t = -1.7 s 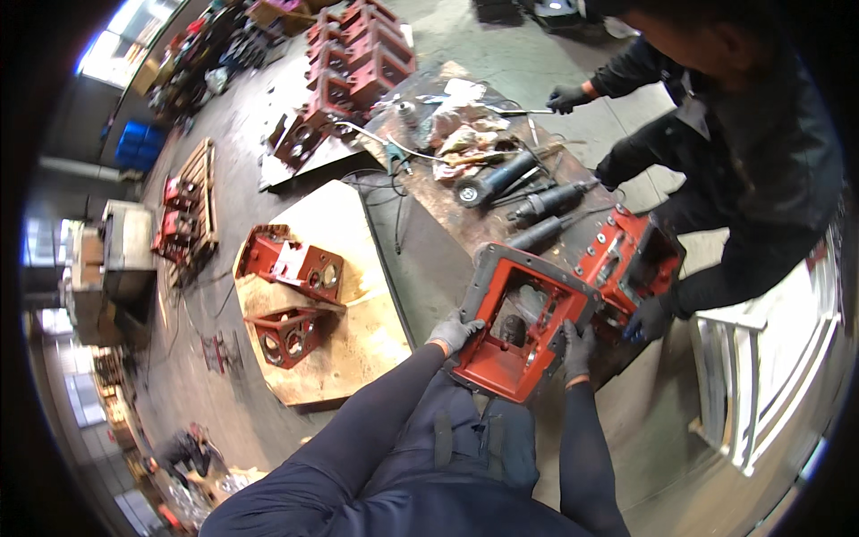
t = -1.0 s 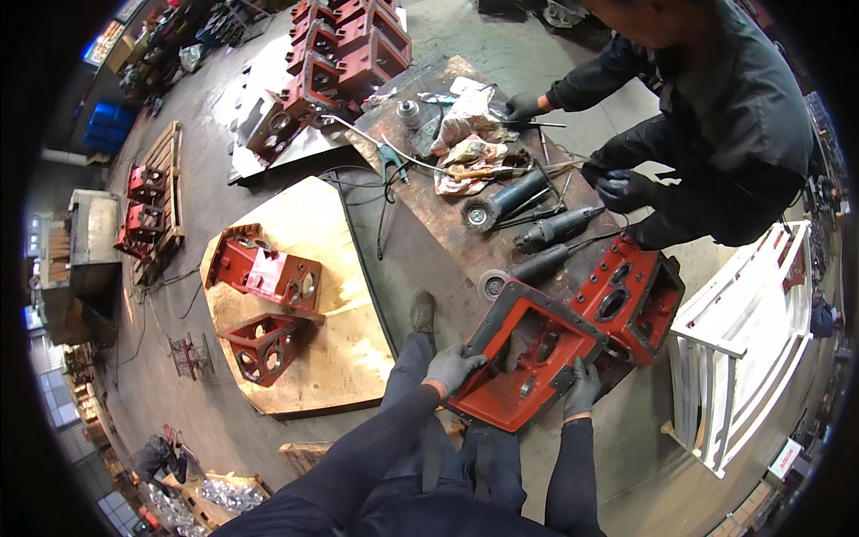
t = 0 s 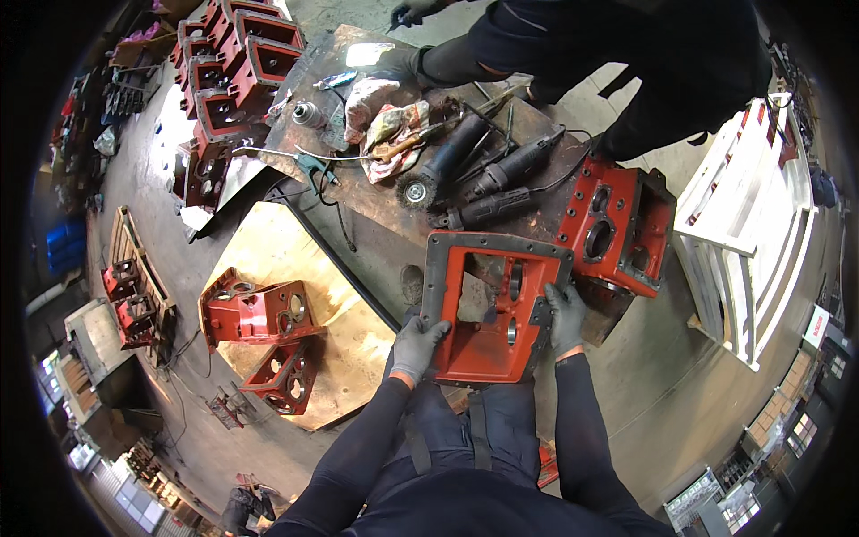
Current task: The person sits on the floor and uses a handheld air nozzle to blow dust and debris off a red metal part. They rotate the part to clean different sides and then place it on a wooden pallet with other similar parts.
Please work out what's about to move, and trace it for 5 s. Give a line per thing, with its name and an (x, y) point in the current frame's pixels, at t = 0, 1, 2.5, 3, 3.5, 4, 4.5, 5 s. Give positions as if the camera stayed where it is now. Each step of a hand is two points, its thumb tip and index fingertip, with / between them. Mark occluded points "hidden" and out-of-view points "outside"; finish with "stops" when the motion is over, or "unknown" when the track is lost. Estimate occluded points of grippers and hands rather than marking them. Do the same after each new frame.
right hand: (548, 285)/(549, 281) (536, 306)/(539, 307) (545, 292)/(547, 288) stops

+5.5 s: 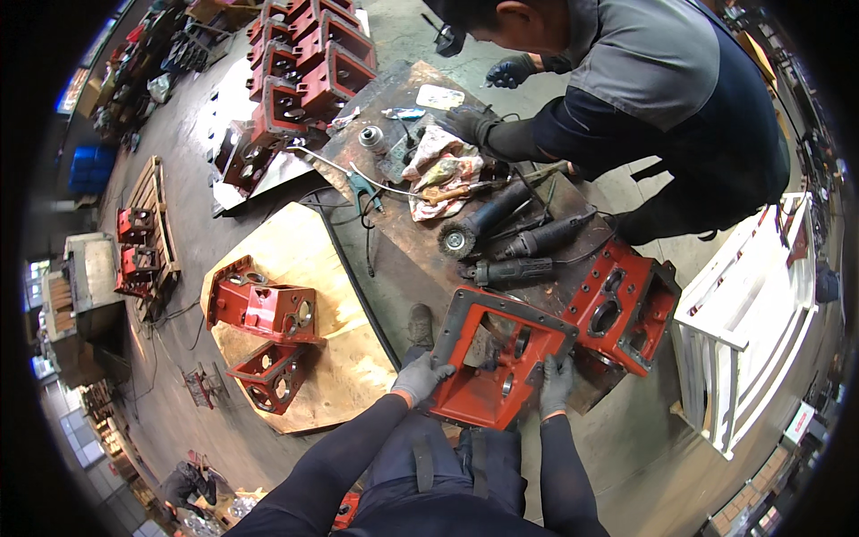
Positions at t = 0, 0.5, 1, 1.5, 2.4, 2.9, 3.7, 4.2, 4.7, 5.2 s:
red cast metal gearbox housing: (498, 357) (489, 361) (477, 354) (475, 360) (485, 361) stops
left hand: (452, 368)/(434, 360) (448, 366)/(430, 362) (438, 363)/(426, 357) (435, 365)/(422, 355) (445, 374)/(429, 366) stops
right hand: (550, 355)/(550, 354) (543, 354)/(545, 352) (531, 355)/(536, 348) (527, 361)/(534, 355) (542, 375)/(544, 367) stops

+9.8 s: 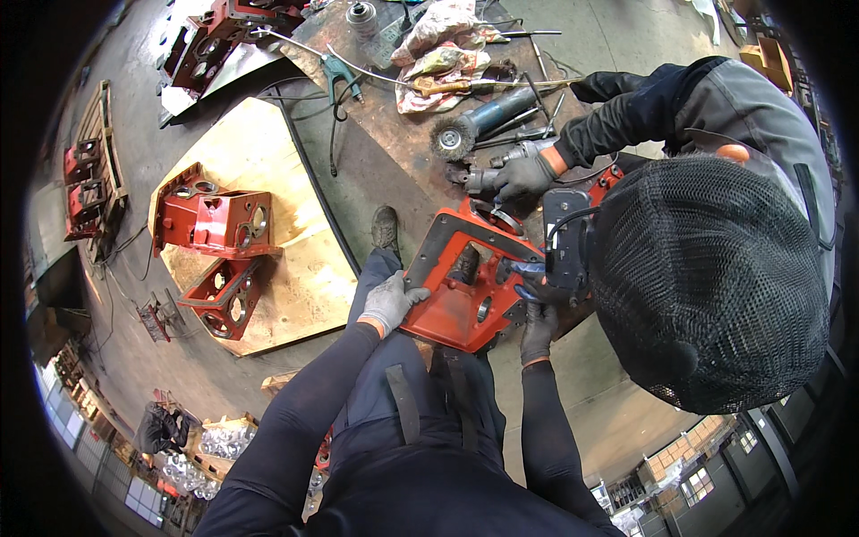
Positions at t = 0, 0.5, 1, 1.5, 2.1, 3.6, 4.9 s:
right hand: (529, 297)/(532, 287) (529, 297)/(534, 286) (534, 298)/(532, 290) (533, 297)/(533, 287) (534, 296)/(534, 287) (535, 296)/(533, 288) (521, 206)/(513, 202)

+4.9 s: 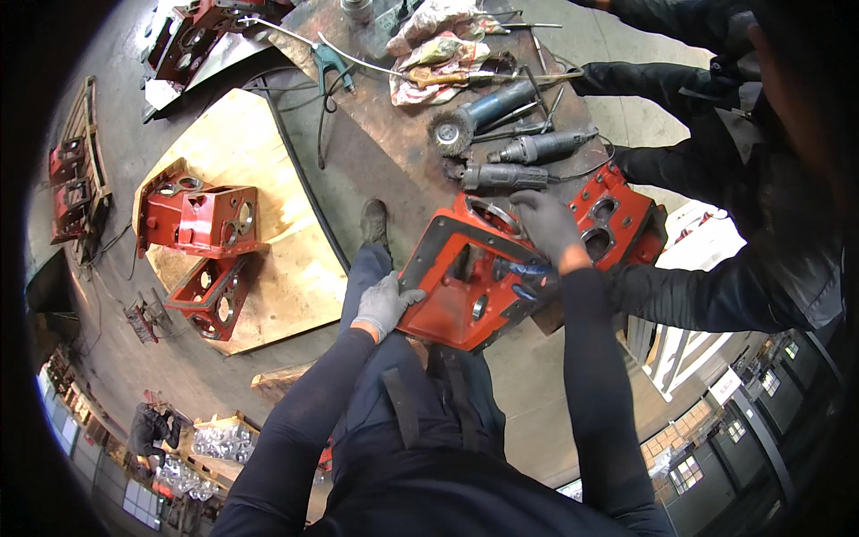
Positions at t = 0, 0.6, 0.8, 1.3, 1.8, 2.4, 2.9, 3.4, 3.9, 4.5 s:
right hand: (524, 205)/(515, 200) (527, 317)/(539, 313) (520, 303)/(533, 295) (519, 296)/(536, 282) (520, 297)/(534, 281) (519, 299)/(526, 291) (519, 299)/(527, 288) (519, 299)/(528, 287) (519, 299)/(527, 288) (518, 300)/(518, 290)

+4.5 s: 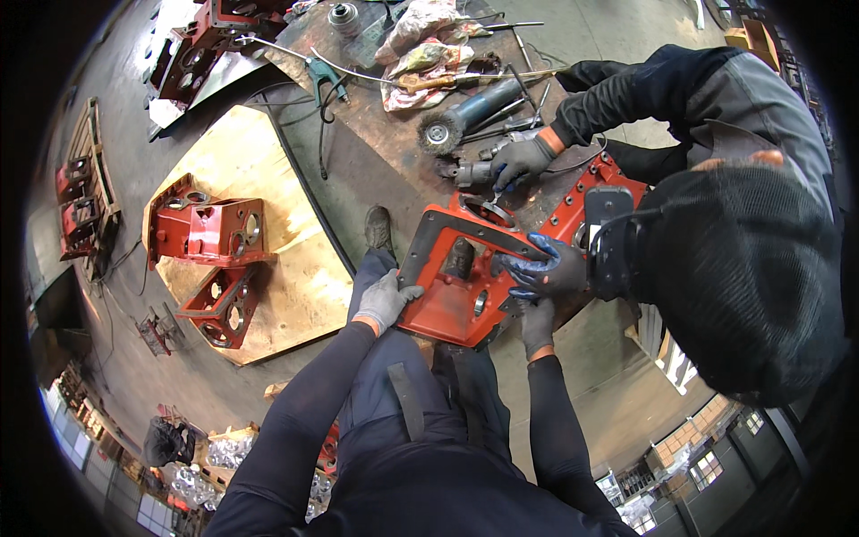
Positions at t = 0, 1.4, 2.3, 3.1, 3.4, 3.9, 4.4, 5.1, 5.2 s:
left hand: (421, 289)/(401, 279) (420, 289)/(400, 280) (420, 289)/(400, 279) (421, 289)/(401, 280) (421, 288)/(401, 281) (420, 290)/(401, 279) (421, 289)/(401, 278) (412, 282)/(393, 270) (407, 277)/(389, 267)
right hand: (517, 292)/(517, 282) (517, 297)/(518, 281) (516, 296)/(516, 286) (517, 293)/(518, 283) (517, 294)/(517, 286) (515, 292)/(517, 282) (517, 291)/(518, 280) (511, 282)/(521, 267) (506, 278)/(515, 266)

